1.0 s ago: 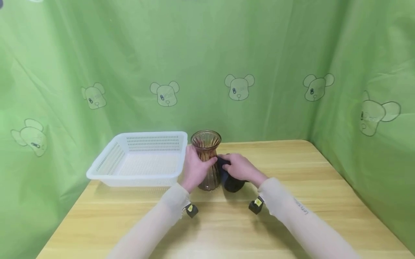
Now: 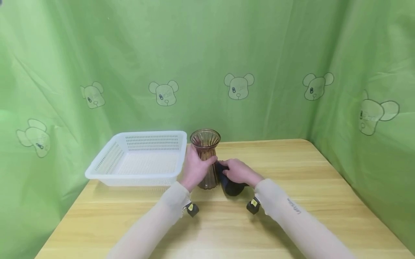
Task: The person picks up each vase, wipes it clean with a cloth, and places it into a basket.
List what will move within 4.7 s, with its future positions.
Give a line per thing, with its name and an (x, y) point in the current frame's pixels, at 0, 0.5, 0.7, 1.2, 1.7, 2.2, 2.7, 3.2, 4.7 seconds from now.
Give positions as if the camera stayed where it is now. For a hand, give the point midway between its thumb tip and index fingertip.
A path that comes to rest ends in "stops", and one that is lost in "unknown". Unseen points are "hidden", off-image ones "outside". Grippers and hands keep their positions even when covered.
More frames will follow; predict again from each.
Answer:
black cloth: (230, 181) (229, 164) (229, 164) (230, 180) (229, 165) (230, 174) (232, 180) (229, 165) (229, 172)
right hand: (230, 165) (230, 147) (230, 148) (231, 164) (230, 148) (230, 156) (232, 164) (230, 147) (229, 155)

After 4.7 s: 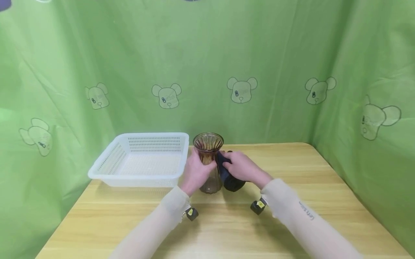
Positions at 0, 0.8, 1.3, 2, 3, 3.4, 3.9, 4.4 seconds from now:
black cloth: (231, 174) (232, 175) (231, 177) (232, 179) (232, 187) (231, 172) (232, 179) (233, 183)
right hand: (230, 157) (231, 157) (231, 159) (231, 162) (232, 170) (231, 154) (231, 162) (232, 166)

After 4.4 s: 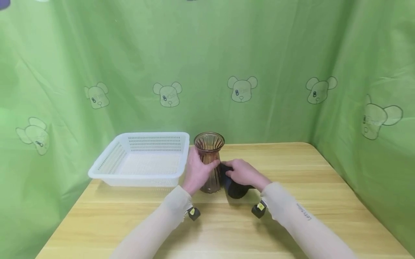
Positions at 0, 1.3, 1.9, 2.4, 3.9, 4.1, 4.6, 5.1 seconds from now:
black cloth: (234, 183) (235, 181) (233, 174) (235, 186) (233, 180) (232, 171) (234, 181) (235, 183)
right hand: (233, 165) (233, 164) (233, 156) (235, 169) (233, 162) (232, 153) (233, 164) (234, 165)

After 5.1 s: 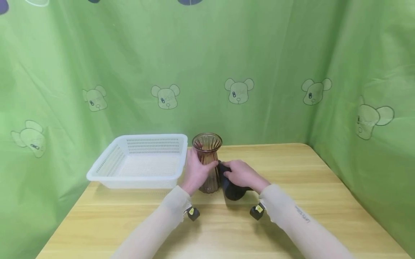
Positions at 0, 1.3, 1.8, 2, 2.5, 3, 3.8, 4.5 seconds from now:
black cloth: (233, 183) (232, 182) (230, 174) (231, 181) (231, 184) (229, 170) (229, 184) (229, 175)
right hand: (231, 166) (231, 165) (230, 156) (230, 164) (230, 168) (229, 152) (228, 166) (228, 158)

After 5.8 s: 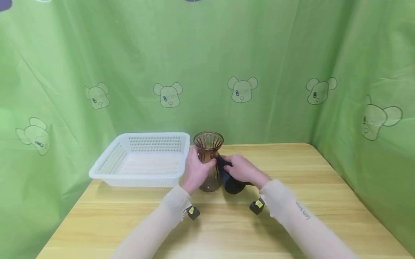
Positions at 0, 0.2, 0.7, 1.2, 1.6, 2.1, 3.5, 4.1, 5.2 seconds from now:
black cloth: (231, 177) (232, 185) (232, 176) (232, 174) (235, 186) (234, 167) (235, 167) (235, 186) (235, 181)
right hand: (231, 161) (232, 169) (232, 159) (232, 157) (234, 170) (234, 150) (235, 149) (234, 170) (234, 164)

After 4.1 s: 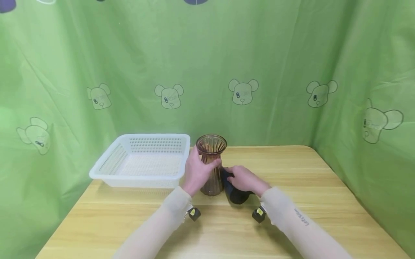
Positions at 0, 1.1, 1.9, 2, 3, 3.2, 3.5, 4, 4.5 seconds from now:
black cloth: (235, 188) (235, 182) (234, 170) (234, 172) (234, 171) (234, 172) (234, 183) (234, 183) (234, 171)
right hand: (235, 171) (234, 165) (234, 152) (234, 154) (234, 153) (234, 154) (233, 166) (233, 166) (233, 154)

